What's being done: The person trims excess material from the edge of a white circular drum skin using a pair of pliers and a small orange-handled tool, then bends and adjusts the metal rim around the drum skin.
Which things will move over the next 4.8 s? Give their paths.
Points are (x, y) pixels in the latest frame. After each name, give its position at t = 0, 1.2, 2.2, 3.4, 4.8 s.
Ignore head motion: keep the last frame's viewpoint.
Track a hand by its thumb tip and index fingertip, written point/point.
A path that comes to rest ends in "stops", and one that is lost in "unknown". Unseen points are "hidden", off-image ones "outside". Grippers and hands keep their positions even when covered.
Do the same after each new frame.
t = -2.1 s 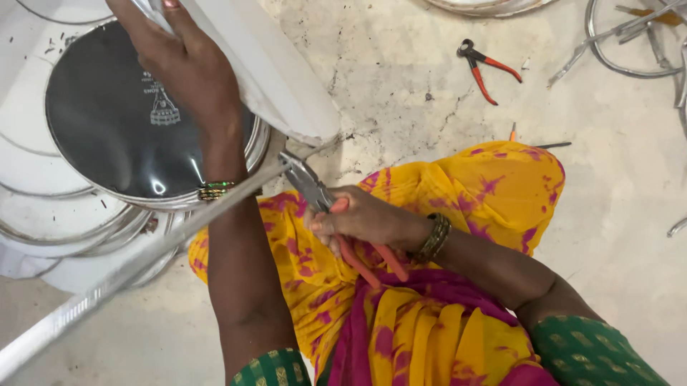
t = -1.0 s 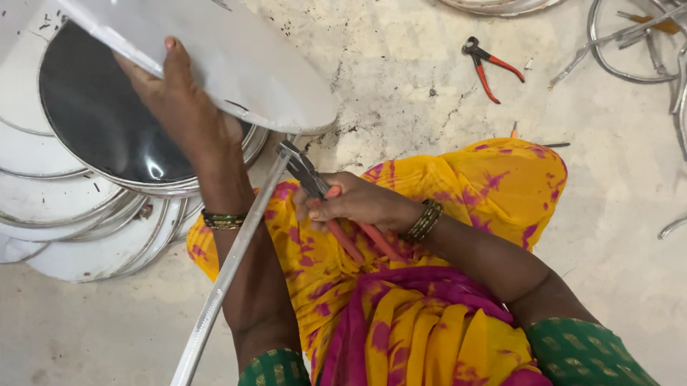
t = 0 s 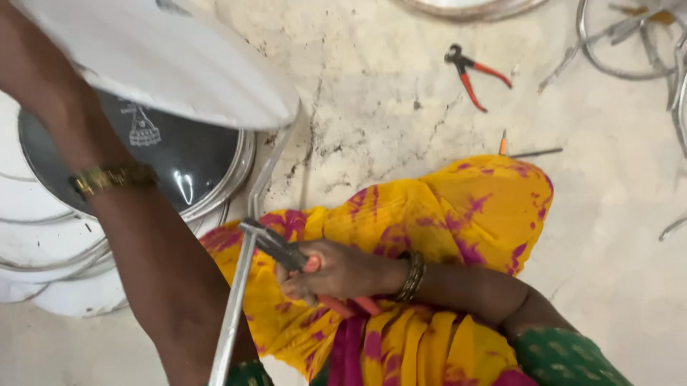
white drum skin: (166, 54) (145, 71) (200, 74) (153, 53) (200, 30)
long metal rim strip: (246, 252) (241, 268) (205, 261) (246, 258) (269, 249)
red-handled combination pliers: (308, 264) (322, 230) (320, 245) (327, 211) (338, 260)
left hand: (18, 1)/outside (167, 108)/(143, 92) (150, 68)/(104, 43) (159, 82)/(134, 59) outside
right hand: (289, 289)/(290, 287) (323, 259)/(287, 235) (298, 265)/(302, 270) (305, 229)/(293, 216) (316, 285)/(319, 284)

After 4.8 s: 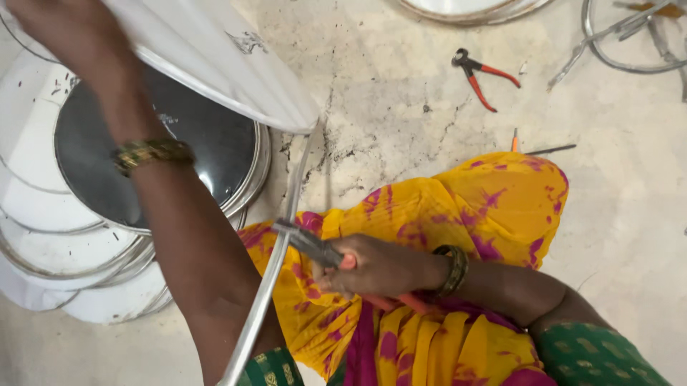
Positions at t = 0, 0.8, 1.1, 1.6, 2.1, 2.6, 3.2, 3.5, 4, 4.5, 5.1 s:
white drum skin: (209, 54) (181, 72) (168, 74) (185, 88) (230, 72) (238, 77) (223, 75) (242, 83) (304, 83) (343, 69) (337, 65)
long metal rim strip: (277, 252) (235, 258) (242, 256) (202, 267) (164, 232) (254, 249) (205, 249) (176, 241) (220, 187) (217, 155) (226, 159)
red-handled combination pliers: (343, 262) (325, 220) (330, 210) (329, 219) (319, 222) (329, 265) (346, 207) (342, 229) (350, 233) (366, 217) (380, 211)
left hand: outside (112, 89)/(114, 80) (119, 90)/(121, 85) (121, 96)/(99, 77) (137, 40)/(83, 20) (153, 79)/(133, 69) (180, 95)/(145, 64) (216, 91)/(154, 77) (230, 57)/(199, 39) (268, 44)/(241, 20) (256, 35)/(263, 34)
right hand: (322, 286)/(326, 286) (309, 238)/(299, 230) (311, 221)/(302, 215) (306, 228)/(308, 232) (294, 232)/(298, 239) (304, 284)/(309, 280) (324, 219)/(319, 215) (320, 236)/(322, 238) (327, 243)/(331, 243) (342, 226)/(347, 225) (354, 219)/(360, 223)

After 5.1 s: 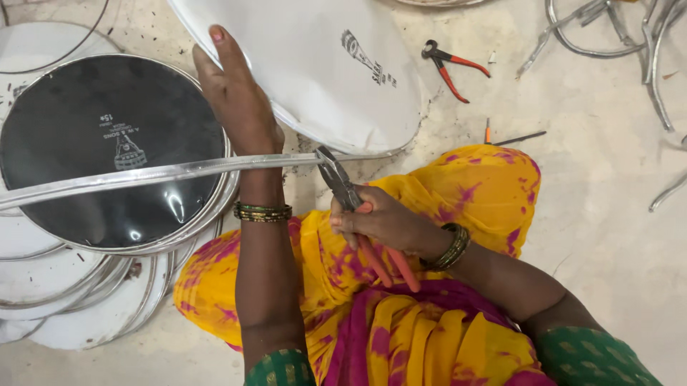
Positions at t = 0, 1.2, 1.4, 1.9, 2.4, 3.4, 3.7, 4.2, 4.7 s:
white drum skin: (306, 62) (313, 57) (279, 57) (245, 51) (240, 65) (255, 62) (261, 49) (271, 62) (249, 63)
long metal rim strip: (193, 169) (249, 195) (315, 236) (243, 204) (149, 110) (152, 101) (189, 30) (634, 118) hidden
red-handled combination pliers: (361, 212) (349, 228) (367, 289) (298, 259) (314, 174) (418, 112) stops
left hand: (214, 35)/(224, 32) (196, 27)/(199, 44) (149, 54)/(155, 57) (216, 140)/(217, 141) (233, 169)/(192, 135) (248, 149)/(242, 142) (251, 153)/(243, 147) (243, 163)/(239, 157) (220, 147)/(215, 143)
right hand: (335, 223)/(341, 226) (323, 244)/(329, 240) (339, 322)/(348, 310) (280, 277)/(284, 268) (313, 185)/(302, 160) (341, 146)/(351, 148) (353, 100)/(355, 108) outside unknown

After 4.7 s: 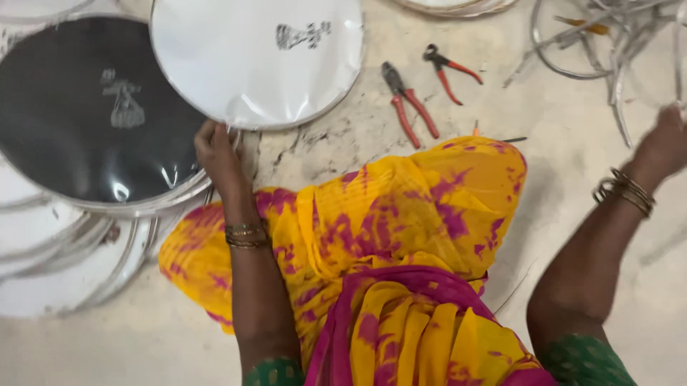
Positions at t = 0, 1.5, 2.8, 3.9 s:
white drum skin: (258, 41) (280, 27) (279, 30) (287, 38)
left hand: (219, 122)/(215, 119) (304, 118)/(308, 113) (319, 126)/(325, 121) (322, 133)/(326, 136)

